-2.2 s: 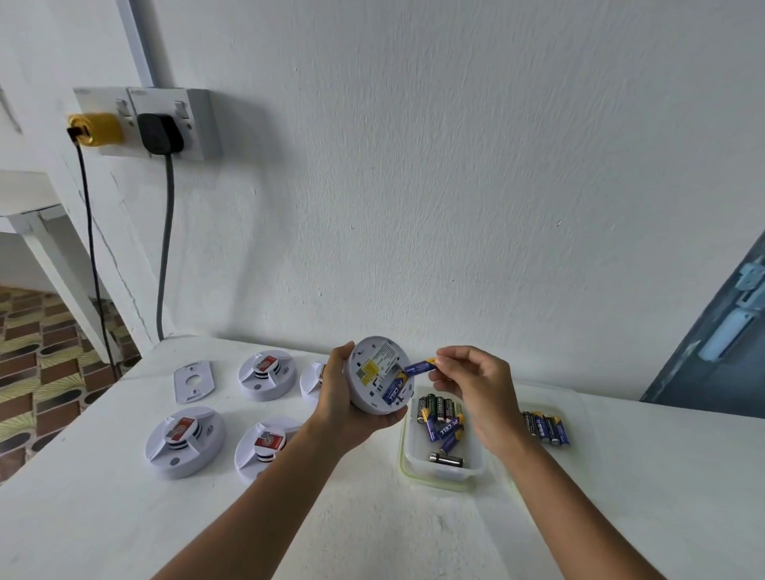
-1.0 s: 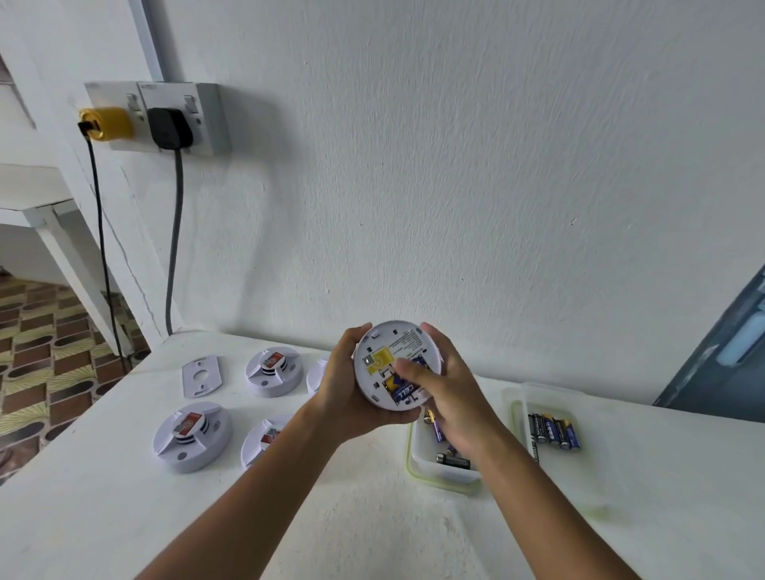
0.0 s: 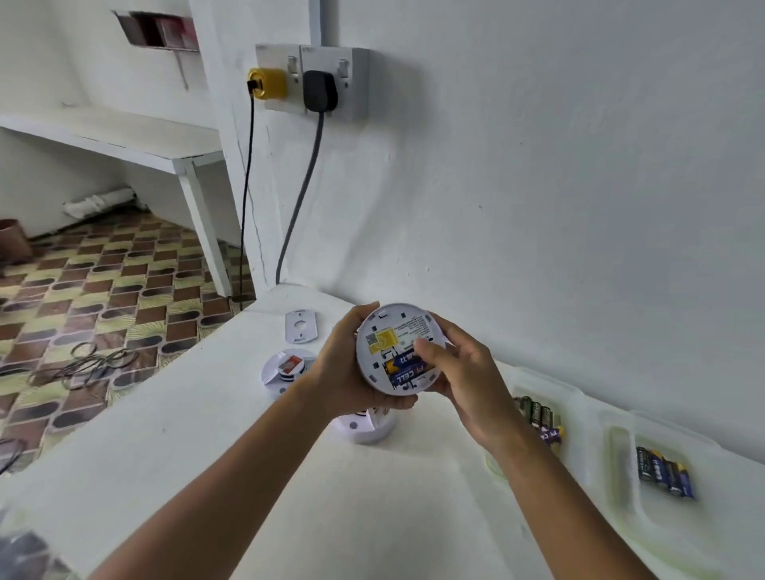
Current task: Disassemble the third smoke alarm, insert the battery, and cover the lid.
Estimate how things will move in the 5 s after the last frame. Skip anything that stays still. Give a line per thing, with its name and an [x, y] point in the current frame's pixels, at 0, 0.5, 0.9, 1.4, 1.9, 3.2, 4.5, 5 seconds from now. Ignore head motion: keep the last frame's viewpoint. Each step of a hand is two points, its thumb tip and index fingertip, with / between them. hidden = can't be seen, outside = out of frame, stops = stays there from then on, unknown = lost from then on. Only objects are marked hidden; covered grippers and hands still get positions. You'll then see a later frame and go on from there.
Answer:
white round smoke alarm: [400, 349] [203, 324] [170, 332] [189, 335] [178, 331] [178, 335] [158, 387] [157, 394]
white plastic mounting plate: [301, 325] [257, 315] [239, 308] [162, 298] [153, 315] [143, 321] hidden hidden
blue and yellow AA battery: [404, 360] [215, 324] [181, 333] [198, 336] hidden hidden hidden hidden
left hand: [381, 311]/[424, 333] [178, 301]/[220, 314] [145, 316]/[197, 321] [160, 320]/[203, 321] [152, 310]/[207, 320] [155, 313]/[203, 318] [122, 388]/[136, 367] [121, 402]/[132, 382]
right hand: [414, 342]/[411, 318] [288, 316]/[289, 311] [262, 332]/[280, 319] [200, 331]/[208, 294] [193, 344]/[196, 325] [165, 342]/[195, 325] [168, 366]/[176, 354] [140, 426]/[181, 362]

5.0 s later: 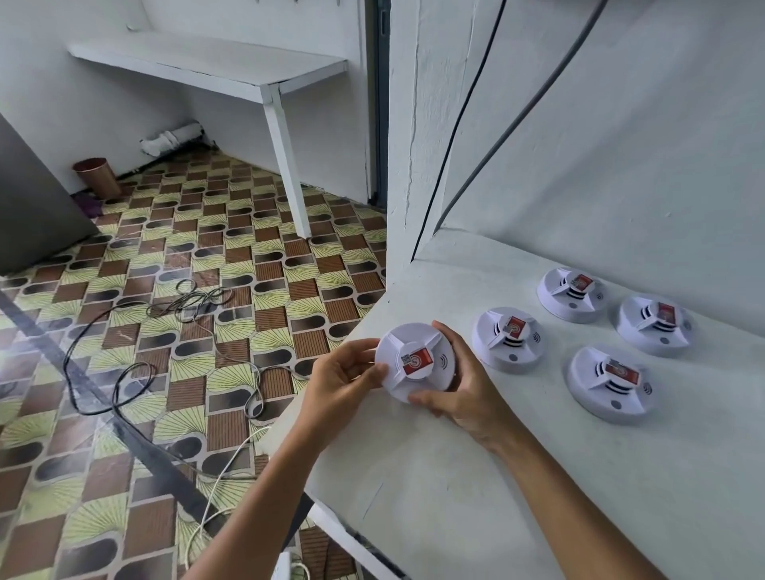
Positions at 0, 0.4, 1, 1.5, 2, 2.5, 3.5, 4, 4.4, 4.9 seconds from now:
right hand: [409, 396]/[429, 326] [413, 402]/[429, 333] [408, 396]/[427, 332] [413, 396]/[430, 333] [412, 398]/[430, 332] [414, 397]/[433, 331] [421, 399]/[431, 332] [430, 398]/[431, 333] [408, 402]/[430, 332] [412, 399]/[430, 332]

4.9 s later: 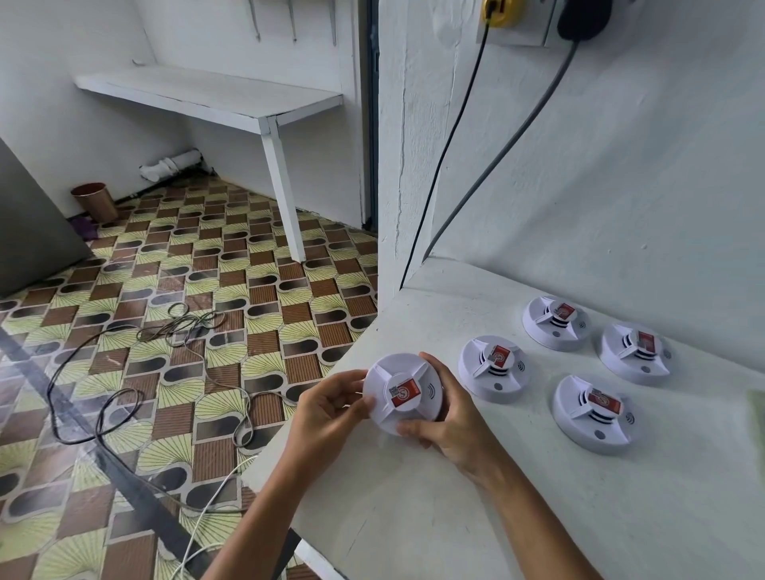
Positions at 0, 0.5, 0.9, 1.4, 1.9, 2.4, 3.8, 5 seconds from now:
right hand: [396, 427]/[415, 359] [396, 424]/[414, 358] [395, 426]/[412, 359] [398, 426]/[414, 359] [398, 424]/[413, 359] [447, 364]/[413, 356] [447, 370]/[413, 366] [440, 371]/[411, 363]

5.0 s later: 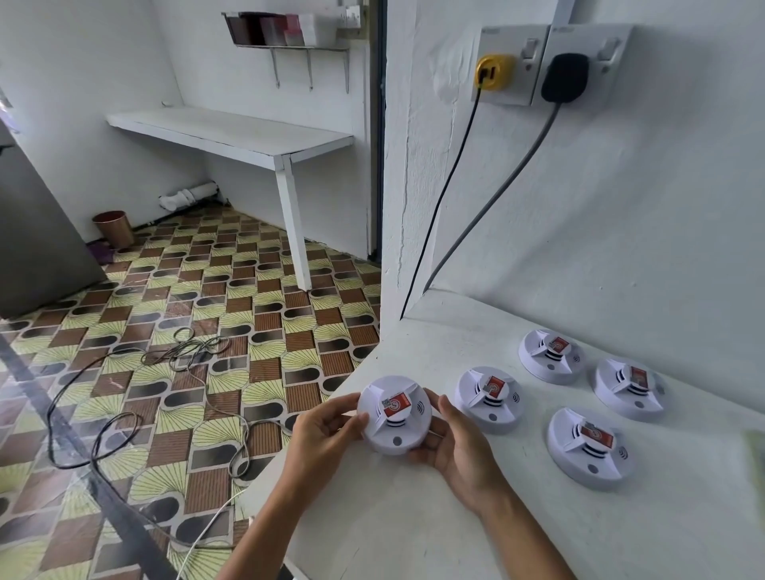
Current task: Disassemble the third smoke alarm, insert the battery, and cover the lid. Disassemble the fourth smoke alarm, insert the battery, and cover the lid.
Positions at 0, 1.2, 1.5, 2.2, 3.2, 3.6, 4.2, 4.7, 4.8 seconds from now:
white round smoke alarm: [394, 414] [395, 413] [397, 411] [447, 342] [490, 294] [497, 300] stops
white round smoke alarm: [552, 356] [552, 356] [552, 356] [552, 356] [547, 343] [552, 338] [609, 324] [560, 314] [559, 316]
white plastic mounting plate: hidden hidden hidden hidden hidden hidden [615, 326] [565, 318] [565, 320]
left hand: [366, 417]/[369, 398] [363, 417]/[364, 397] [365, 418]/[363, 397] [452, 393]/[413, 325] [478, 340]/[455, 295] [542, 353]/[541, 310] [592, 302]/[621, 320] [551, 292]/[584, 311] [550, 290]/[581, 313]
right hand: [435, 399]/[408, 391] [429, 400]/[409, 385] [429, 401]/[411, 385] [465, 355]/[444, 346] [538, 358]/[544, 333] [559, 330]/[570, 312] [601, 342]/[628, 319] [530, 352]/[570, 314] [531, 352]/[572, 313]

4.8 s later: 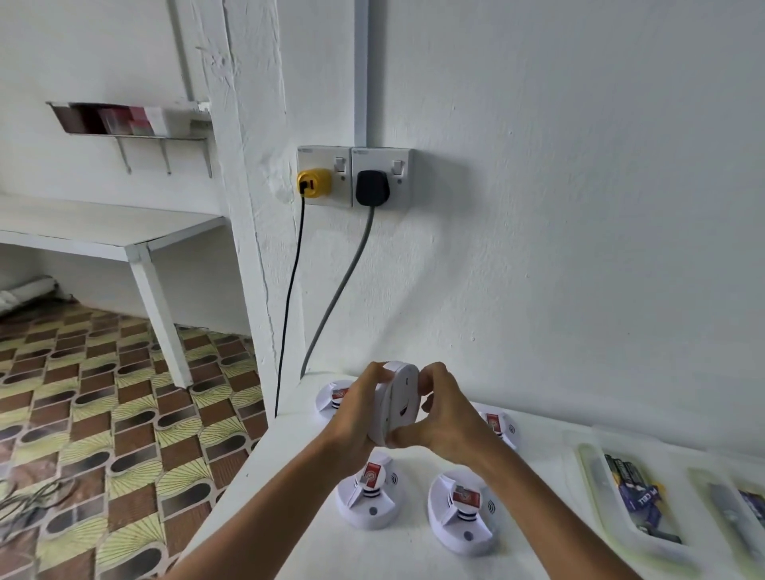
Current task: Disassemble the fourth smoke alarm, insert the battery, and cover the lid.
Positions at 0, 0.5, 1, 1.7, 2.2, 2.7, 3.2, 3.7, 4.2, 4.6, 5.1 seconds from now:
white round smoke alarm: [392, 403] [391, 416] [380, 415] [383, 422] [375, 423] [348, 416] [389, 390] [727, 426] outside outside outside
white plastic mounting plate: [404, 401] [402, 412] [385, 412] [390, 417] [393, 407] [410, 417] [396, 425] stops
black AA battery: hidden hidden hidden hidden hidden [360, 434] [391, 408] [659, 434] [729, 498] outside outside
black AA battery: hidden hidden hidden hidden hidden [358, 424] [387, 399] [659, 426] [696, 447] [726, 464] [763, 485]
left hand: [390, 372]/[418, 388] [389, 382]/[414, 399] [361, 385]/[405, 399] [368, 386]/[407, 400] [372, 390]/[404, 401] [336, 386]/[365, 393] [363, 366]/[391, 367] [637, 390]/[660, 406] outside outside [763, 444]/[748, 443]
right hand: [383, 438]/[413, 388] [382, 457]/[402, 392] [363, 427]/[389, 367] [371, 433]/[402, 387] [380, 433]/[381, 369] [395, 416]/[410, 400] [417, 389]/[419, 389] [651, 445]/[663, 438] outside outside outside/[763, 470]

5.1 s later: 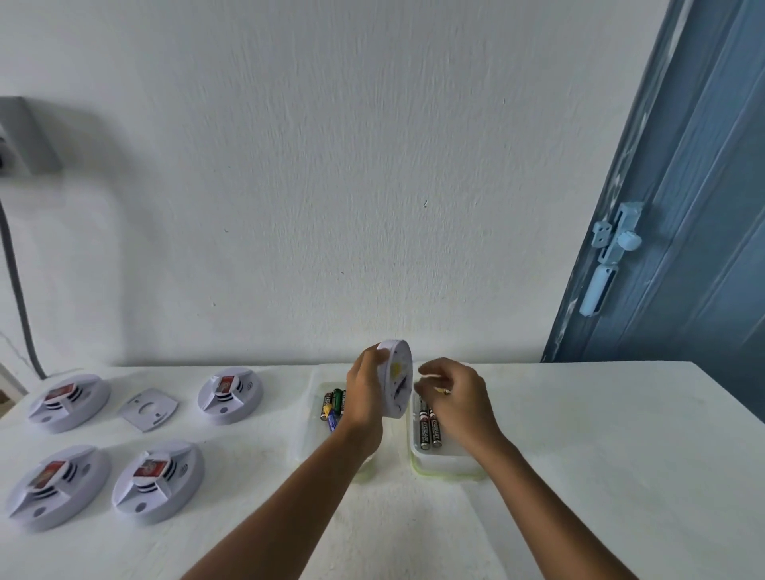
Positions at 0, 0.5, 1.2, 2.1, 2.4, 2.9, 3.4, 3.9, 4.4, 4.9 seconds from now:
white round smoke alarm: [394, 378] [388, 369] [388, 366] [339, 358] [299, 366] [279, 371] [286, 368] [301, 360] [293, 357] [282, 362]
black AA battery: [400, 387] [397, 376] [403, 374] [431, 415] [439, 427] stops
black and silver AA battery: [335, 451] [335, 451] [335, 451] [335, 451] [335, 451] [326, 449] [328, 362] [316, 372] [306, 371] [292, 373]
left hand: [388, 353]/[404, 352] [376, 342]/[405, 353] [379, 338]/[397, 351] [323, 334]/[348, 337] [279, 341]/[305, 341] [261, 345]/[288, 345] [260, 345]/[294, 338] [272, 340]/[309, 332] [264, 339]/[299, 331] [258, 340]/[286, 334]
right hand: [419, 384]/[418, 373] [397, 383]/[392, 358] [407, 377]/[403, 364] [399, 380]/[388, 382] [351, 436]/[341, 437] [341, 437]/[340, 443] [335, 349]/[340, 345] [338, 361]/[329, 355] [330, 377]/[317, 357] [346, 388]/[336, 382]

